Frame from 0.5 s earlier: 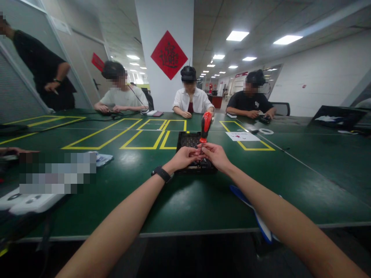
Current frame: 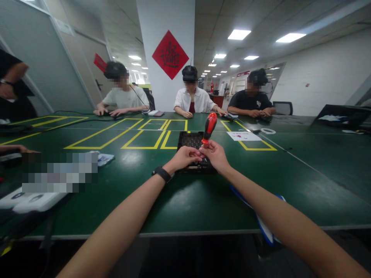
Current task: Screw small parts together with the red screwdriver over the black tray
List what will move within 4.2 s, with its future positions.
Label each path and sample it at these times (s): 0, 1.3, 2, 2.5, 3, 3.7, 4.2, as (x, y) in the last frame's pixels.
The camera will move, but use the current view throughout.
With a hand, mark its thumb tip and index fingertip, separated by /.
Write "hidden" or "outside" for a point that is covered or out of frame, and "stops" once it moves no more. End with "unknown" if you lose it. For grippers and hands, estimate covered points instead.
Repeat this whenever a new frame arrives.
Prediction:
red and black screwdriver: (208, 131) (211, 130) (166, 116) (170, 141) stops
black tray: (195, 151) (195, 151) (195, 151) (195, 153) (237, 144) (291, 167) (290, 167)
small brass-colored metal part: hidden hidden (191, 167) (191, 167) (255, 162) (320, 193) hidden
left hand: (203, 160)/(201, 159) (202, 158)/(203, 159) (166, 139)/(170, 141) (164, 151)/(164, 152) (169, 149)/(167, 154) stops
right hand: (201, 149)/(202, 146) (203, 147)/(201, 145) (214, 143)/(212, 141) (208, 148)/(212, 145) (250, 139)/(253, 139) (309, 164)/(310, 164) (305, 183)/(310, 188)

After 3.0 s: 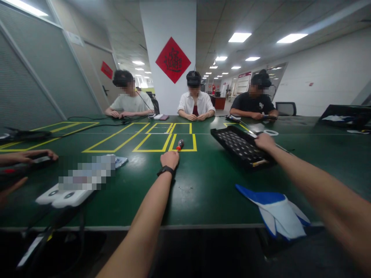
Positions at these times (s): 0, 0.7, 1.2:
black tray: (241, 147) (294, 168) (292, 168)
small brass-colored metal part: (259, 163) (322, 192) hidden
right hand: (253, 141)/(256, 142) (312, 164)/(313, 165) (307, 183)/(311, 187)

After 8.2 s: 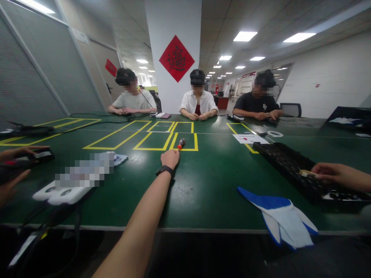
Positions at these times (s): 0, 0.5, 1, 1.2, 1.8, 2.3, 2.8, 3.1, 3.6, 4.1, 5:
red and black screwdriver: (180, 145) (182, 145) (180, 144) (179, 145) (198, 127) (225, 145) (221, 150) stops
black tray: (300, 172) (299, 173) (242, 155) (212, 159) (201, 160) (201, 160) (201, 160) (201, 160) (200, 163) (200, 157) (201, 158)
small brass-colored metal part: hidden (295, 170) (232, 153) (206, 156) (199, 157) (199, 158) (199, 156) (204, 156) (199, 157) (195, 172) (197, 171)
left hand: (179, 151)/(176, 156) (181, 152)/(176, 156) (180, 150)/(175, 156) (179, 150)/(175, 156) (188, 143)/(186, 151) (199, 154)/(195, 154) (198, 156)/(195, 158) (201, 155)/(200, 156) (187, 149)/(187, 143) (184, 148)/(184, 144) (186, 151)/(186, 145)

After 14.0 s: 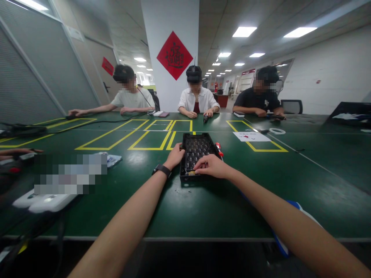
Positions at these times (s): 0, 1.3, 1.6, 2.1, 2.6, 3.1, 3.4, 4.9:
left hand: (183, 150)/(183, 143) (183, 150)/(184, 144) (183, 150)/(184, 144) (183, 150)/(184, 144) (183, 150)/(184, 144) (183, 150)/(183, 144) (183, 150)/(184, 144) (200, 144)/(200, 143)

